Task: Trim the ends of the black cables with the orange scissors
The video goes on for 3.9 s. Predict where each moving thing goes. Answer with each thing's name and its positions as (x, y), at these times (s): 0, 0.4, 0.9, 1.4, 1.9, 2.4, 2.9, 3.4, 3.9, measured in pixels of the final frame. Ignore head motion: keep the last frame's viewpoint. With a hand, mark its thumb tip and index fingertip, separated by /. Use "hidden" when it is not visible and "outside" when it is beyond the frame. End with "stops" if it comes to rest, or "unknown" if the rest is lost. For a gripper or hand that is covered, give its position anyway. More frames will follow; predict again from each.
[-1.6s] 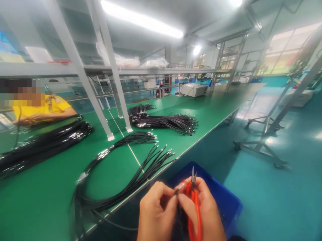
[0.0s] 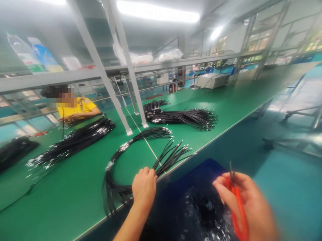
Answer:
orange-handled scissors: (235, 197) (227, 192) (238, 196) (232, 195) (221, 196) (222, 195) (219, 192) (219, 190) (229, 201)
black cable: hidden (176, 160) (209, 188) (205, 192) (203, 189) (202, 188) (200, 185) (198, 191) (194, 186)
left hand: (153, 174)/(156, 178) (174, 163)/(174, 160) (208, 191)/(203, 199) (204, 195)/(203, 202) (204, 184)/(203, 194) (204, 185)/(198, 191) (189, 185)/(194, 184) (203, 198)/(197, 205) (198, 195)/(193, 202)
right hand: (213, 180)/(223, 175) (210, 176)/(217, 175) (218, 182)/(227, 179) (214, 183)/(220, 181) (205, 186)/(209, 183) (208, 187)/(210, 186) (207, 184)/(208, 186) (200, 176)/(208, 174) (206, 184)/(216, 182)

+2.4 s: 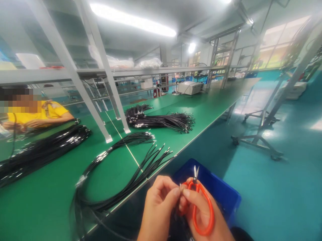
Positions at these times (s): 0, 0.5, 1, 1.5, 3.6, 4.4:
orange-handled scissors: (197, 193) (194, 191) (194, 189) (202, 197) hidden (195, 205)
black cable: (180, 189) (178, 187) (177, 193) (173, 189) (168, 186) (175, 188)
left hand: (181, 186)/(176, 194) (169, 189)/(174, 187) (181, 199)/(177, 208) (177, 198)/(173, 205) (168, 187)/(169, 191) (170, 190)/(173, 194)
right hand: (185, 188)/(187, 186) (184, 185)/(185, 186) (178, 178)/(185, 175) (183, 185)/(191, 182) unknown

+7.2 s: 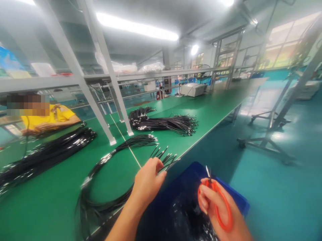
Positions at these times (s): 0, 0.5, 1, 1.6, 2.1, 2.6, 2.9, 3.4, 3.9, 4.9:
orange-handled scissors: (214, 195) (216, 196) (216, 194) (207, 203) (207, 201) (203, 199) (203, 198) (203, 197) (201, 196) (194, 207)
black cable: (165, 167) (178, 166) (193, 194) (191, 198) (191, 197) (187, 193) (183, 191) (180, 195) stops
left hand: (160, 171)/(161, 170) (175, 172)/(176, 169) (189, 197)/(192, 204) (190, 200)/(193, 201) (192, 195)/(188, 200) (177, 192)/(181, 188) (177, 196)/(180, 193) (185, 201)/(180, 206) (183, 204)/(177, 210) (180, 199)/(175, 204)
right hand: (202, 182)/(202, 182) (202, 183)/(204, 182) (200, 185)/(204, 180) (197, 194)/(195, 192) (195, 196)/(195, 191) (191, 190)/(191, 190) (191, 188)/(191, 187) (185, 186)/(191, 182) (183, 189)/(191, 185) (188, 198)/(185, 195)

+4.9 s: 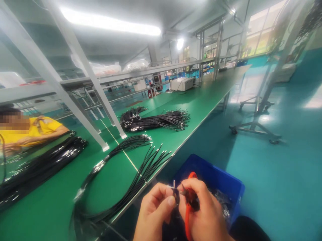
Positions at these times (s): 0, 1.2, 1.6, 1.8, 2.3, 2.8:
orange-handled scissors: (190, 201) hidden (187, 209) (187, 208) (197, 189) (197, 191)
black cable: (174, 190) (168, 186) (169, 187) (170, 186) (177, 187) (178, 191)
left hand: (175, 195)/(172, 200) (169, 187)/(168, 189) (169, 187)/(170, 191) (170, 187)/(172, 191) (174, 189)/(179, 190) (177, 193)/(182, 200)

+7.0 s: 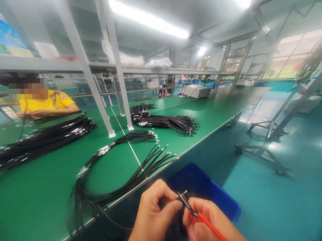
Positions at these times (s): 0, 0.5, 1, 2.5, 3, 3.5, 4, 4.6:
orange-handled scissors: (199, 218) (205, 207) (211, 198) (212, 200) (197, 204) (199, 201) (196, 198) (197, 200)
black cable: (180, 197) (180, 192) (133, 179) hidden hidden hidden hidden hidden
black cable: hidden hidden hidden (189, 202) (184, 198) (181, 194) (178, 190) (173, 191)
left hand: (178, 201)/(175, 207) (178, 198)/(179, 204) (130, 178)/(130, 182) (188, 205)/(184, 212) (185, 193)/(181, 201) (182, 192)/(177, 197) (166, 189)/(171, 190) (176, 197)/(172, 204)

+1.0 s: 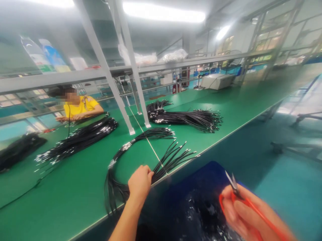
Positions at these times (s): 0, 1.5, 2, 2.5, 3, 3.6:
orange-handled scissors: (241, 202) (243, 205) (224, 206) (227, 204) (223, 200) (224, 202)
black cable: hidden (213, 203) (207, 198) (205, 194) (201, 189) (195, 189)
left hand: (151, 172)/(151, 176) (212, 206)/(208, 212) (208, 192)/(204, 200) (205, 192)/(199, 195) (187, 186)/(192, 188) (198, 196)/(194, 202)
right hand: (232, 202)/(223, 192) (220, 191)/(226, 190) (209, 192)/(212, 193) (212, 192)/(212, 188) (208, 188)/(210, 185) (205, 188)/(211, 184)

